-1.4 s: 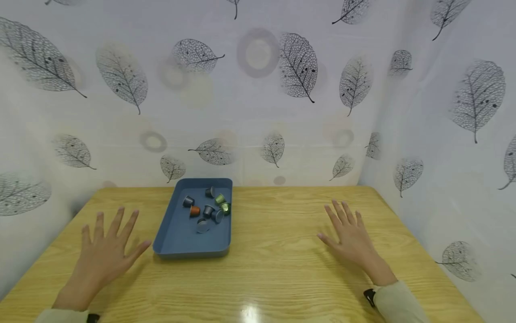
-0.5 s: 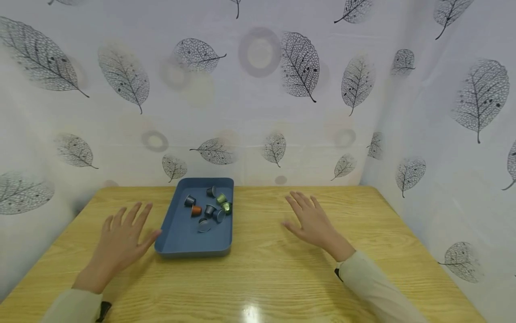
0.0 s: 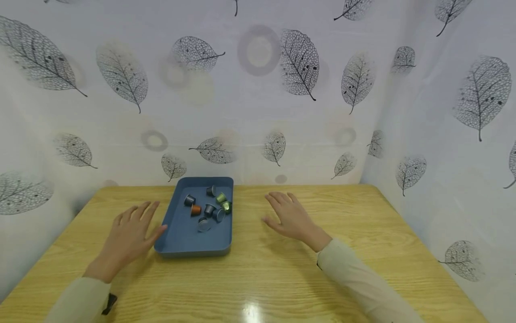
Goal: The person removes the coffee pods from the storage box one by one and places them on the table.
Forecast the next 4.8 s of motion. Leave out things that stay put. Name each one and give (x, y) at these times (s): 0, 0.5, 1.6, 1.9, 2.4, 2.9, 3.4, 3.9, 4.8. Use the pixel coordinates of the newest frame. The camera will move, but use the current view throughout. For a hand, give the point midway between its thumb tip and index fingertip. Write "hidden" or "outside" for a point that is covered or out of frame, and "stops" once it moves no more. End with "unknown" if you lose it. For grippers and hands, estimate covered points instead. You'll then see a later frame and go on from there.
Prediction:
blue plastic tray: (197, 216) (197, 216) (198, 216) (197, 217) (197, 217) (199, 217) (203, 219) (208, 221) (222, 226)
left hand: (161, 215) (163, 216) (166, 219) (167, 219) (167, 220) (169, 221) (172, 224) (177, 227) (190, 232)
right hand: (264, 207) (245, 209) (229, 215) (228, 216) (229, 217) (231, 218) (234, 218) (240, 221) (253, 227)

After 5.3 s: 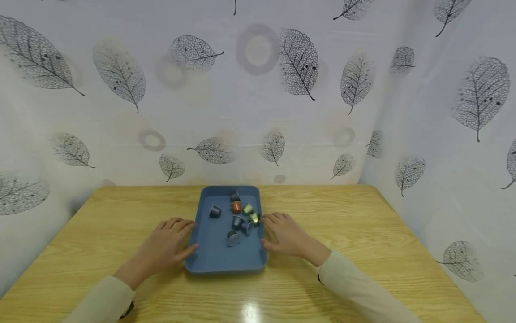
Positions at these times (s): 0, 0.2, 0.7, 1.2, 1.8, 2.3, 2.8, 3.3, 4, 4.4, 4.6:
blue plastic tray: (228, 229) (231, 231) (239, 234) (247, 237) (252, 239) stops
left hand: (196, 235) (199, 237) (207, 241) (215, 244) (220, 246) (220, 247) (220, 242) (220, 231) stops
right hand: (260, 231) (264, 232) (273, 235) (281, 239) (286, 241) (286, 242) (285, 237) (278, 232) (270, 236) stops

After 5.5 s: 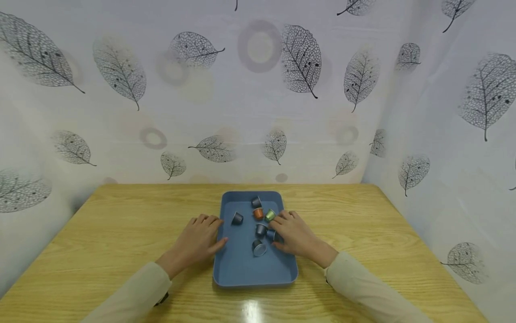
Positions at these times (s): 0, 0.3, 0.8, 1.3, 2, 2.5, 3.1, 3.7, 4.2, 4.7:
dark blue coffee pod: (272, 236) (272, 235) (276, 233) (278, 226) (290, 217) (298, 216) (306, 218) stops
right hand: (271, 237) (271, 237) (272, 235) (276, 228) (287, 217) (296, 218) (301, 218) stops

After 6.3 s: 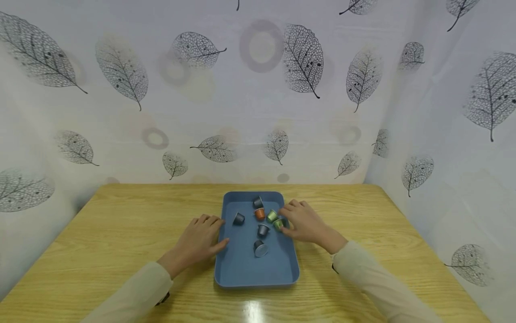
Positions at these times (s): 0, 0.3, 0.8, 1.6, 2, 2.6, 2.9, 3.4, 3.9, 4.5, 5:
green coffee pod: (279, 225) (279, 225) (279, 225) (277, 225) (277, 225) (278, 227) (278, 227) (277, 225) (279, 219) (283, 214) (291, 210)
right hand: (279, 223) (277, 224) (277, 223) (276, 226) (275, 226) (274, 228) (274, 228) (275, 225) (277, 222) (282, 216) (289, 211)

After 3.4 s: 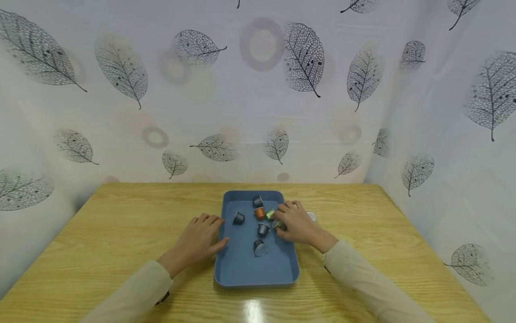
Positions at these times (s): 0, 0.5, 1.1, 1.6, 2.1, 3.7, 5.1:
green coffee pod: (277, 224) (279, 218) (284, 213) (291, 209) (302, 207) (326, 214) (325, 217)
right hand: (275, 225) (277, 221) (282, 215) (289, 210) (299, 208) (324, 216) (322, 216)

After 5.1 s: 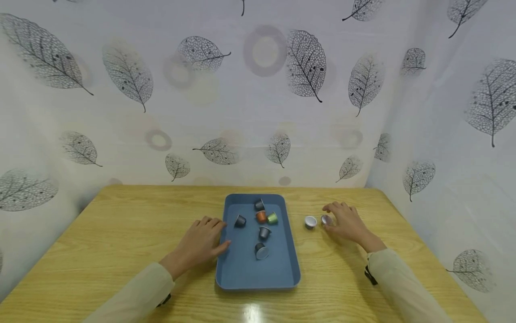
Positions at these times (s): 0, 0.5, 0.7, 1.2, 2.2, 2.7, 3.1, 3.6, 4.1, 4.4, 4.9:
right hand: (323, 219) (314, 216) (309, 215) (295, 218) (276, 217) (273, 217) stops

